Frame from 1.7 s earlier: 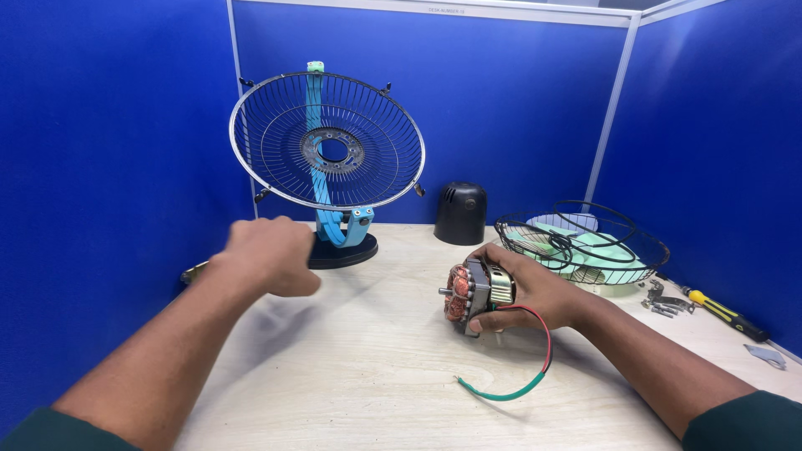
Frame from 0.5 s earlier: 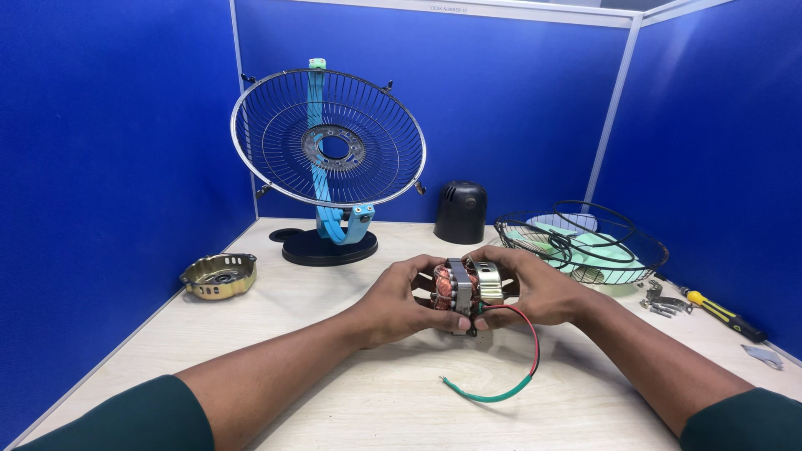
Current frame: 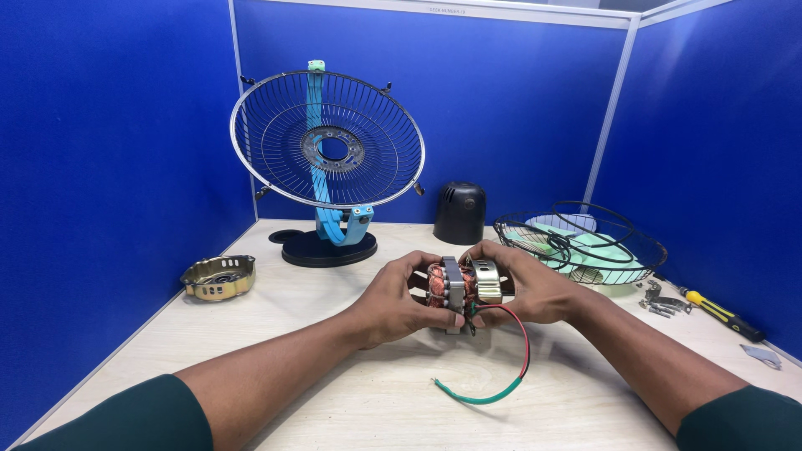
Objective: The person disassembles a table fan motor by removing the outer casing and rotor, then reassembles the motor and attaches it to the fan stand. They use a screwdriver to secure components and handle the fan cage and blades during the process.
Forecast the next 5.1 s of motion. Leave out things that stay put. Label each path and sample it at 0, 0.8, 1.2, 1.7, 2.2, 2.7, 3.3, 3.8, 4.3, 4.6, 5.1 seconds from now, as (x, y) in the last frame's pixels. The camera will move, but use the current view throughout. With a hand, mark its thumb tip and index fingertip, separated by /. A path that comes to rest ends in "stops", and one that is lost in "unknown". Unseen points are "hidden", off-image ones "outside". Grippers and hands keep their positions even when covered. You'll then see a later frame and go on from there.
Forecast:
metal motor end casing: (487, 283) (498, 286) (505, 291) (527, 289) (532, 279) (514, 289) (501, 296) (442, 278) (400, 289) (353, 289) (315, 269)
copper-wound stator with wires: (451, 291) (446, 294) (447, 296) (441, 293) (449, 302) (451, 308) (460, 313) stops
silver rotor with shaft: hidden (473, 296) (481, 298) (478, 292) (487, 307) (493, 313) (504, 325) stops
left hand: (458, 328)/(444, 266) (451, 331)/(438, 268) (451, 331)/(438, 270) (446, 321)/(430, 269) (451, 336)/(438, 273) (453, 339)/(439, 278) (461, 318)/(450, 280) (409, 294)/(437, 269) (384, 315)/(371, 315) (326, 310)/(321, 305) (289, 284)/(294, 276)
right hand: (479, 328)/(462, 268) (503, 323)/(476, 270) (517, 326)/(480, 270) (538, 325)/(503, 269) (534, 311)/(516, 251) (522, 321)/(519, 259) (506, 305)/(512, 272) (483, 290)/(472, 274) (488, 296)/(463, 282) stops

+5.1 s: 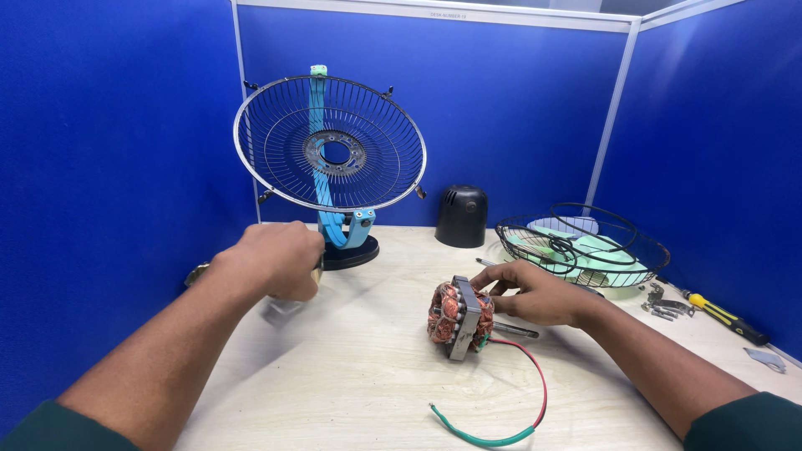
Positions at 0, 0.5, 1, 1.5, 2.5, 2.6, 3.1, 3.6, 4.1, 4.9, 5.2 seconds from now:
metal motor end casing: (317, 269) (246, 260) (233, 264) (219, 268) stops
copper-wound stator with wires: (460, 317) (460, 317) (460, 317) (460, 317) (455, 312) (455, 312) (455, 313) (455, 315) (453, 315) (455, 317) (473, 306)
silver rotor with shaft: (506, 328) (506, 328) (506, 328) (506, 328) hidden hidden (489, 318) (419, 313) (424, 313) (425, 315) (422, 305)
left hand: (291, 284)/(296, 276) (218, 266)/(235, 260) (259, 275)/(258, 257) (434, 328)/(419, 265) (464, 349)/(453, 282) (463, 349)/(454, 283) (448, 348)/(441, 271) (434, 345)/(436, 288) (403, 315)/(394, 316) (417, 323)/(406, 319) (407, 301)/(397, 311)
right hand: (488, 301)/(470, 287) (485, 303)/(469, 287) (483, 303)/(471, 288) (487, 298)/(474, 294) (482, 327)/(483, 330) (482, 327)/(487, 331) (498, 325)/(501, 330) (482, 326)/(479, 333) (500, 311)/(476, 293) (459, 333)/(443, 284) (476, 319)/(462, 272)

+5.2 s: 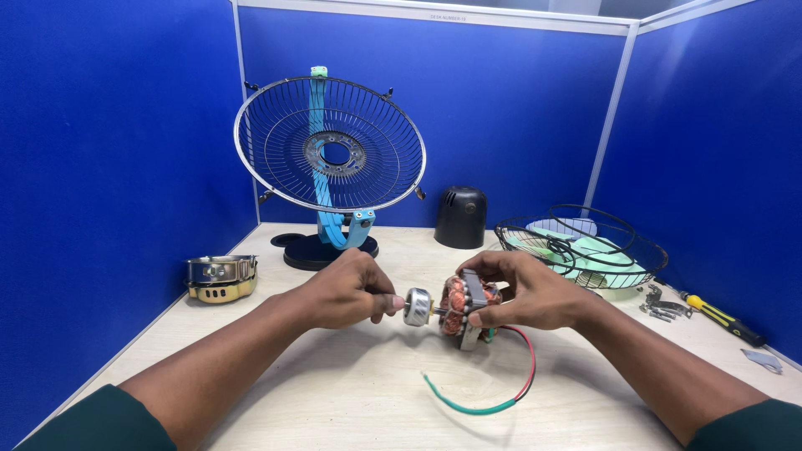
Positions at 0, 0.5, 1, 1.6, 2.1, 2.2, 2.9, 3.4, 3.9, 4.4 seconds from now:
copper-wound stator with wires: (470, 308) (501, 306) (508, 289) (488, 299) (465, 284) (456, 275) (408, 235) (400, 226) (408, 224) (408, 224)
silver rotor with shaft: (420, 307) (419, 310) (409, 317) (407, 317) stops
small yellow washers: (434, 309) (428, 310) (418, 319) (415, 318) stops
left hand: (404, 303)/(394, 314) (403, 306)/(397, 317) (389, 311)/(382, 323) stops
right hand: (474, 321)/(460, 275) (521, 318)/(487, 279) (522, 306)/(496, 252) (519, 279)/(514, 273) (489, 285)/(482, 272) (473, 278)/(472, 264) (429, 237)/(413, 226) (419, 247)/(412, 232) (420, 257)/(424, 246) (441, 292)/(437, 298)

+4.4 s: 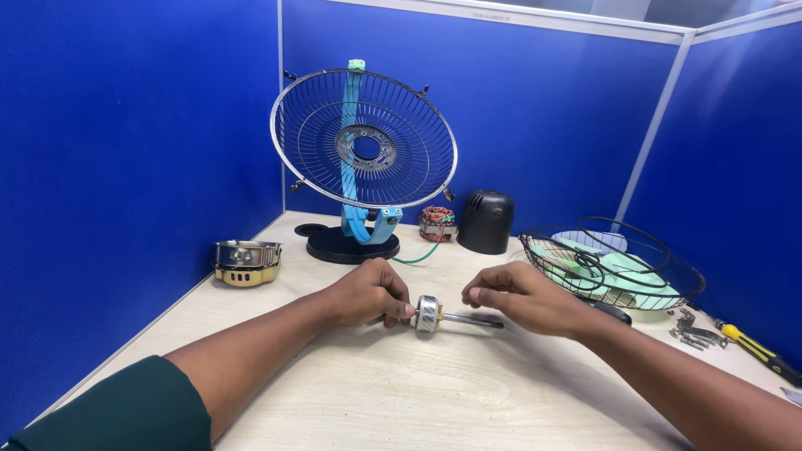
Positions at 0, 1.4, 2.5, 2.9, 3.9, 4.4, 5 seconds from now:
silver rotor with shaft: (430, 314) (462, 284) (466, 288) (466, 287) (472, 293) (468, 289) (465, 288)
small yellow washers: (440, 316) (466, 284) (468, 284) (479, 268) (513, 224) (509, 270) (503, 301)
left hand: (414, 312)/(405, 323) (479, 310)/(466, 277) (482, 313)/(464, 288) (481, 313)/(460, 288) (482, 317)/(464, 287) (482, 311)/(458, 285) (481, 311)/(455, 284)
right hand: (471, 295)/(466, 301) (470, 280)/(474, 276) (473, 289)/(465, 282) (470, 284)/(466, 278) (522, 227)/(514, 222) (513, 277)/(510, 264) (504, 301)/(507, 297)

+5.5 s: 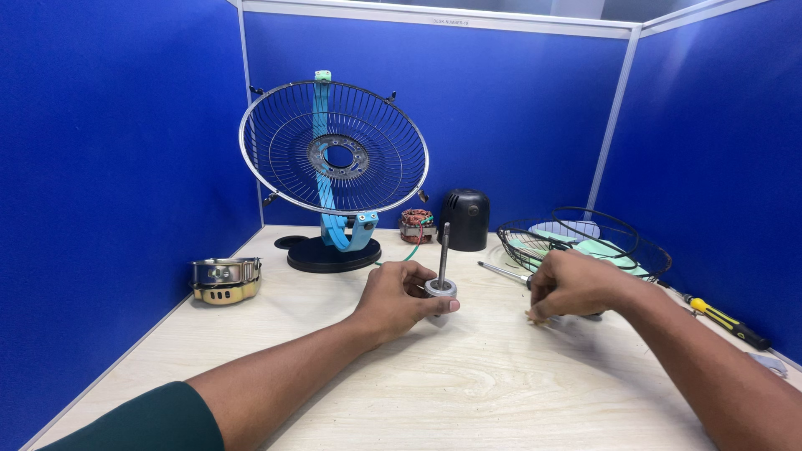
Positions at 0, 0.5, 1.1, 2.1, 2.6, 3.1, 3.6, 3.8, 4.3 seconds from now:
silver rotor with shaft: (441, 287) (441, 287) (439, 286) (263, 254) (236, 254) (249, 255) (234, 255) (228, 255) (228, 255)
small yellow washers: (536, 321) (637, 322) (642, 316) stops
left hand: (457, 306)/(433, 285) (456, 306)/(432, 283) (453, 305)/(432, 285) (253, 274)/(262, 243) (213, 262)/(235, 240) (217, 250)/(228, 240) (288, 255)/(295, 218) (357, 261)/(340, 220) (374, 249)/(377, 249)
right hand: (536, 319)/(543, 313) (635, 323)/(638, 316) (612, 292)/(621, 289) (536, 293)/(543, 289) (532, 300)/(541, 299) (529, 302)/(538, 299) (530, 304)/(539, 300) (531, 301)/(538, 296) (558, 301)/(543, 288)

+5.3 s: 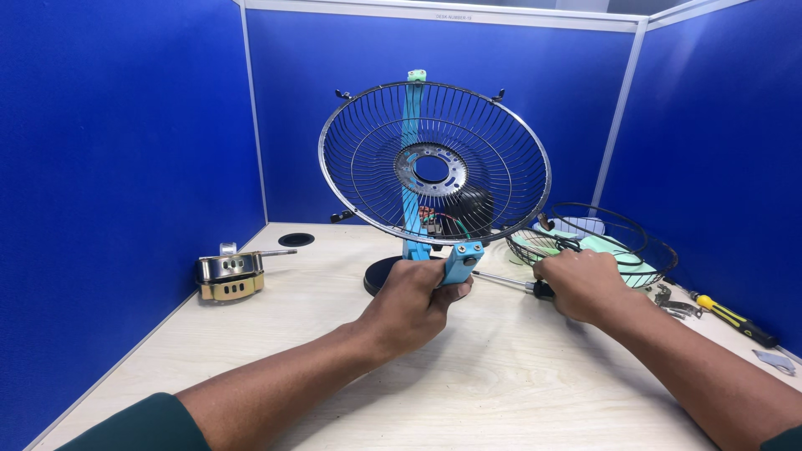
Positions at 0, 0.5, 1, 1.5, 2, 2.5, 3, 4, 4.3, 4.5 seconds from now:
black-handled screwdriver: (543, 289) (548, 244) (542, 257) (550, 216) (558, 211) (529, 211) (479, 207) (484, 210) (481, 217) (478, 217)
blue fan stand with rear cage: (430, 188) (424, 188) (401, 182) stops
left hand: (465, 284)/(462, 295) (449, 281)/(450, 292) (417, 266)/(425, 266) (413, 265)/(423, 262) (406, 266)/(419, 261) (413, 265)/(418, 264) (420, 263)/(417, 267) stops
right hand: (568, 287)/(543, 277) (549, 261)/(549, 235) (543, 269)/(535, 256) (530, 211)/(562, 172) (528, 206)/(584, 172) (487, 219)/(544, 171) (461, 222)/(501, 150) (483, 228)/(502, 162) (502, 230)/(503, 174) (490, 219)/(498, 163)

